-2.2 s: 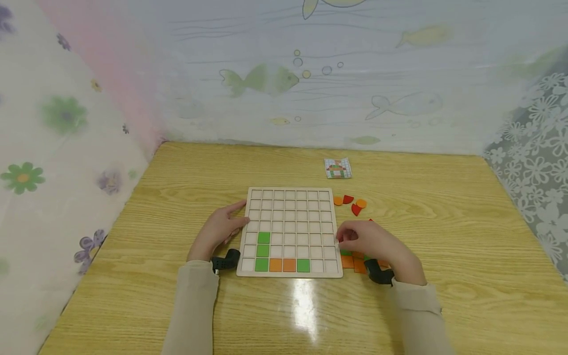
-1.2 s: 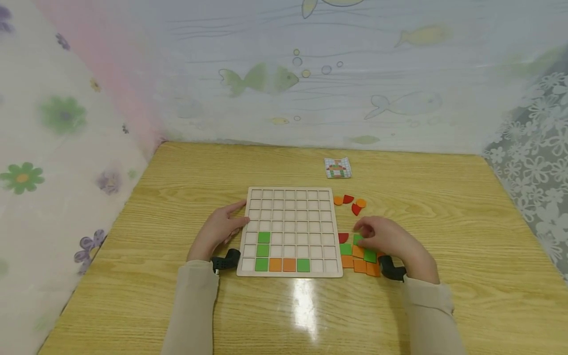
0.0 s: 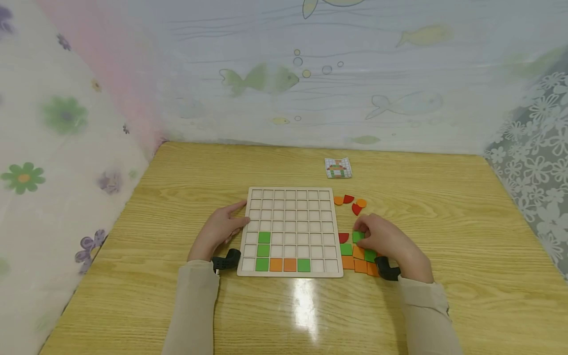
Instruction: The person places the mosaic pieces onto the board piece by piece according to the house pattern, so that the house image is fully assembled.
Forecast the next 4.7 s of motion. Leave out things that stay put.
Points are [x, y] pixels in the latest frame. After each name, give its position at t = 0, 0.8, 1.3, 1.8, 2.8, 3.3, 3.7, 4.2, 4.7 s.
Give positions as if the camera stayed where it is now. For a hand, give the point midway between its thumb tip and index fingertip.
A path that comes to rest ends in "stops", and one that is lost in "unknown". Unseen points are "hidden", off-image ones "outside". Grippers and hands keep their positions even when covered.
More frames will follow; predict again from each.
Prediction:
green square tile: [358, 237] [353, 228] [350, 228] [345, 228] [323, 238] [312, 245] [307, 246] [303, 247] [303, 251]
right hand: [353, 238] [346, 230] [342, 230] [335, 230] [316, 241] [308, 242] [303, 244] [299, 245] [298, 248]

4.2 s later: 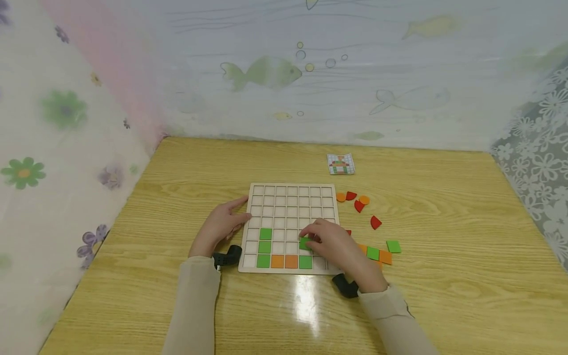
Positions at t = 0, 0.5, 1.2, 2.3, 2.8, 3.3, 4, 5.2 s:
right hand: [300, 241] [299, 245] [300, 243] [323, 231] [350, 227] [377, 228] [389, 242] [388, 235]

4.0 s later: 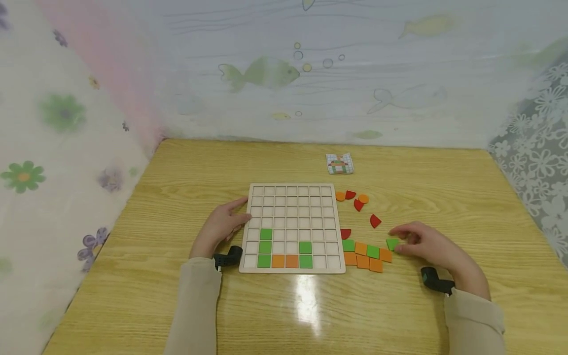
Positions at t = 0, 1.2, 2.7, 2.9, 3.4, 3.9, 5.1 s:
green square tile: [393, 244] [392, 237] [360, 197] [351, 199] [337, 209] [326, 217] [308, 229]
right hand: [389, 240] [388, 234] [357, 193] [348, 195] [333, 206] [323, 214] [305, 226]

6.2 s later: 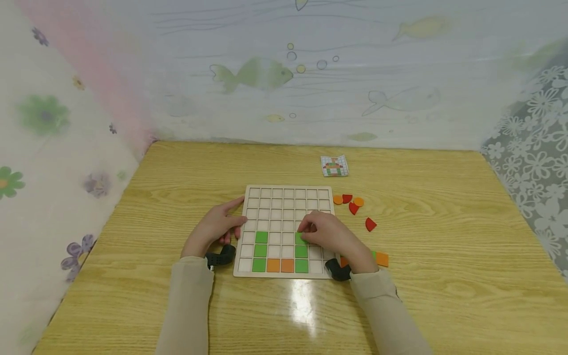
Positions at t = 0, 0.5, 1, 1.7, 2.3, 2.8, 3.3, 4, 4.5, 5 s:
orange square tile: [358, 252] [358, 252] [358, 252] [358, 252] [358, 252] [358, 252] [358, 252] [358, 252] [358, 248] [357, 240]
right hand: [298, 235] [297, 230] [308, 224] [326, 216] [337, 225] [343, 236] [347, 241] [350, 251] [352, 249] [351, 240]

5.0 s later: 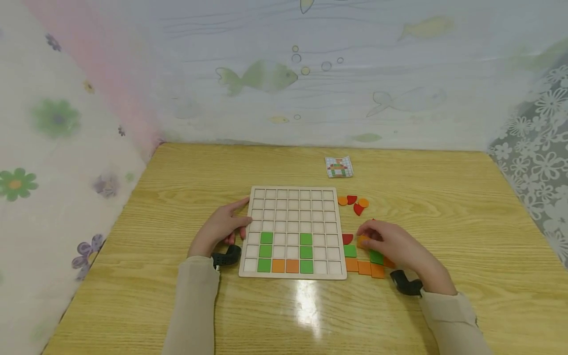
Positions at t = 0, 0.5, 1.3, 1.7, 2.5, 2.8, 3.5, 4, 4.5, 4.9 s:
orange square tile: [362, 241] [350, 232] [320, 231] [314, 229] [294, 220] [285, 218] [273, 222] [268, 225] stops
right hand: [356, 241] [345, 231] [313, 223] [307, 224] [291, 219] [283, 218] [271, 221] [268, 222] stops

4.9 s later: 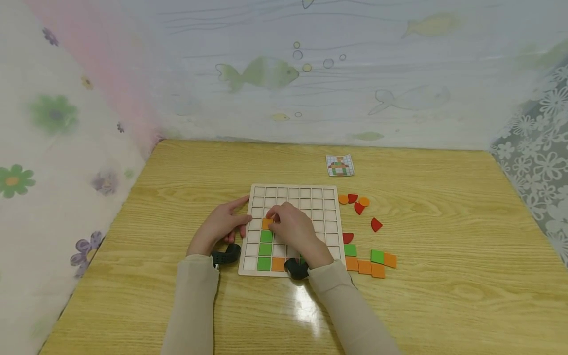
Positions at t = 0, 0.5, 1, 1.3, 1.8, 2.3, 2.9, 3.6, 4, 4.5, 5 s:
right hand: [266, 222] [263, 222] [265, 223] [272, 226] [290, 233] [312, 239] [338, 248] [362, 251] [371, 252] [380, 255] [384, 256]

